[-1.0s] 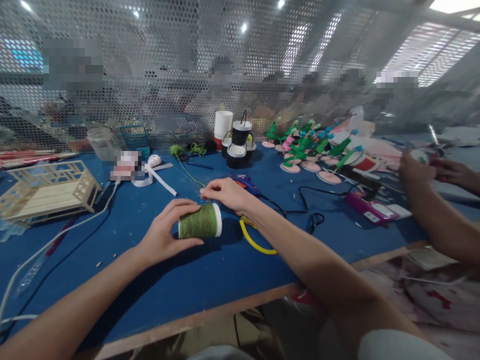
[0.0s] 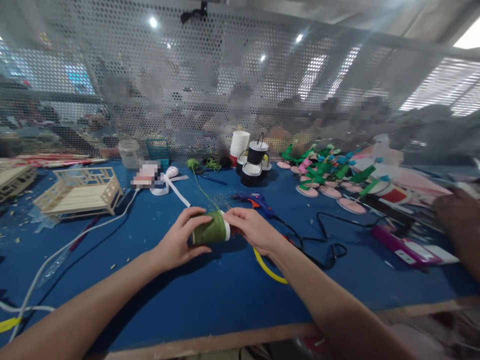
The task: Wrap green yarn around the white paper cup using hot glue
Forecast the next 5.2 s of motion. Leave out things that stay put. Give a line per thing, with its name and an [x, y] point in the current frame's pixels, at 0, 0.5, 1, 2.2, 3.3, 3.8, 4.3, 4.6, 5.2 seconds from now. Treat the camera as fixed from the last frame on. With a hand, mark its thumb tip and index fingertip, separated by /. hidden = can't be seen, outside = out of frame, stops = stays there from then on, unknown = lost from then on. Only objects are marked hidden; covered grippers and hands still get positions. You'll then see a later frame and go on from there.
white paper cup wrapped in green yarn: [211, 228] [206, 226] [214, 238] [214, 245] [211, 242] stops
blue hot glue gun: [257, 202] [257, 202] [257, 202] [256, 202] [260, 185] [255, 195] [251, 198] [261, 199] [249, 210]
left hand: [210, 247]/[211, 219] [210, 234]/[206, 214] [214, 249]/[215, 223] [216, 262]/[218, 230] [214, 260]/[215, 229] stops
right hand: [221, 213]/[225, 225] [225, 217]/[226, 229] [227, 204]/[211, 213] [261, 211]/[260, 210] [247, 197]/[244, 199] [240, 207]/[239, 209] [239, 211]/[239, 219] [245, 210]/[245, 217] [237, 219]/[239, 227]

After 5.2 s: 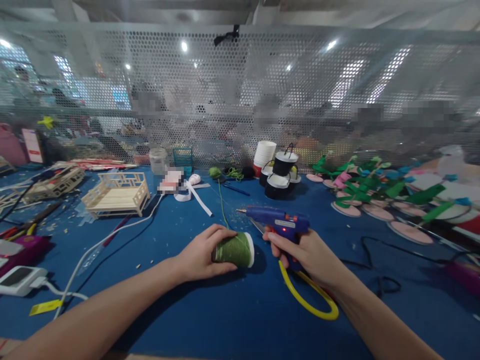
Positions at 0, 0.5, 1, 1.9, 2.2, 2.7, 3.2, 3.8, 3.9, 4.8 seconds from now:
white paper cup wrapped in green yarn: [233, 250] [229, 240] [229, 236] [230, 238] [231, 241] [231, 239] [229, 237] [228, 235] [230, 235] [236, 238]
blue hot glue gun: [279, 222] [291, 223] [290, 235] [289, 236] [287, 234] [288, 237] [291, 243] [292, 246] [294, 244] [295, 236]
left hand: [237, 268]/[237, 234] [232, 256]/[234, 228] [229, 249]/[233, 224] [230, 249]/[234, 226] [230, 252]/[237, 229] [230, 251]/[236, 228] [230, 247]/[232, 225] [232, 243]/[229, 222] [232, 244]/[231, 222] [231, 248]/[242, 233]
right hand: [266, 230]/[266, 239] [278, 237]/[278, 246] [279, 245]/[290, 254] [279, 246]/[285, 253] [277, 243]/[284, 252] [280, 246]/[287, 255] [281, 251]/[285, 257] [282, 254]/[289, 261] [283, 253]/[288, 259] [284, 245]/[293, 254]

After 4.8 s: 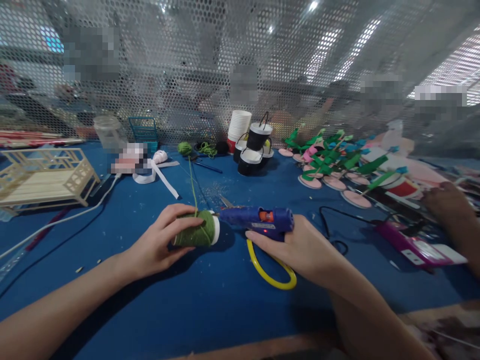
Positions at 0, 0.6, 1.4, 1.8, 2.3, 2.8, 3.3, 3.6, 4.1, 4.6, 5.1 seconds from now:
white paper cup wrapped in green yarn: [197, 229] [194, 226] [190, 224] [190, 224] [190, 222] [191, 219] [192, 223] [193, 226] [196, 234] [198, 233] [201, 239]
blue hot glue gun: [259, 220] [260, 220] [254, 228] [254, 228] [253, 229] [261, 196] [257, 184] [255, 186] [256, 197] stops
green yarn strand: [193, 185] [193, 185] [193, 185] [193, 185] [193, 185] [193, 185] [193, 185] [193, 185] [182, 192] [196, 192] [198, 191]
left hand: [192, 240]/[204, 223] [190, 238]/[200, 217] [194, 235]/[193, 208] [194, 234]/[192, 208] [194, 233]/[190, 207] [193, 232]/[190, 206] [194, 236]/[192, 209] [195, 240]/[195, 213] [199, 249]/[202, 220] [200, 248]/[195, 211] [201, 256]/[200, 221]
right hand: [248, 231]/[256, 240] [248, 232]/[259, 242] [244, 239]/[249, 244] [245, 240]/[250, 246] [244, 239]/[249, 245] [248, 213]/[260, 226] [252, 189]/[259, 201] [254, 185]/[260, 198] [202, 228]/[207, 228] [215, 214]/[218, 210] [215, 211]/[214, 207]

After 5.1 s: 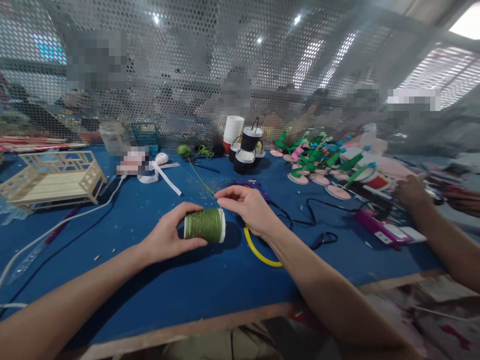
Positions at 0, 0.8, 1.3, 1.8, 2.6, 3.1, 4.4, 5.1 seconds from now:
green yarn strand: [203, 182] [202, 183] [199, 183] [193, 180] [196, 182] [196, 184] [197, 182] [188, 184]
left hand: [205, 240]/[204, 211] [207, 244]/[208, 214] [206, 243]/[207, 214] [200, 235]/[199, 208] [203, 231]/[198, 207] [204, 239]/[202, 210] [204, 243]/[206, 212] [202, 249]/[212, 218]
right hand: [216, 201]/[216, 198] [215, 206]/[215, 200] [216, 201]/[216, 197] [215, 191]/[213, 211] [207, 205]/[210, 219] [211, 199]/[214, 216] [217, 190]/[205, 203] [219, 184]/[213, 196]

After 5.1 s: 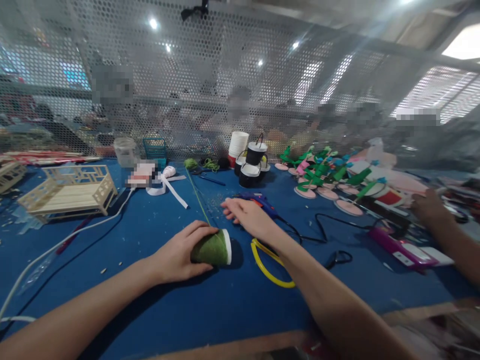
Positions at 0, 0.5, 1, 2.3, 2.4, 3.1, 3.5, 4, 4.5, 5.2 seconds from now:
white paper cup wrapped in green yarn: [211, 248] [211, 246] [209, 242] [205, 234] [205, 234] [204, 233] [204, 233] [206, 233] stops
blue hot glue gun: [260, 202] [256, 200] [266, 187] [258, 225] [258, 226] [258, 232] [259, 232] [262, 227] [265, 222] [265, 221]
left hand: [210, 265]/[220, 231] [207, 263]/[217, 231] [204, 260]/[213, 230] [207, 246]/[210, 223] [207, 246]/[210, 222] [208, 244]/[209, 222] [208, 242]/[207, 219] [207, 244]/[210, 221] [206, 246]/[214, 226] [205, 244]/[214, 226]
right hand: [227, 198]/[221, 209] [255, 200]/[256, 196] [256, 199]/[258, 206] [253, 236]/[276, 249] [253, 237]/[271, 248] [255, 242]/[274, 253] [256, 242]/[273, 253] [255, 238]/[264, 246] [256, 233]/[273, 243] [256, 232]/[277, 241]

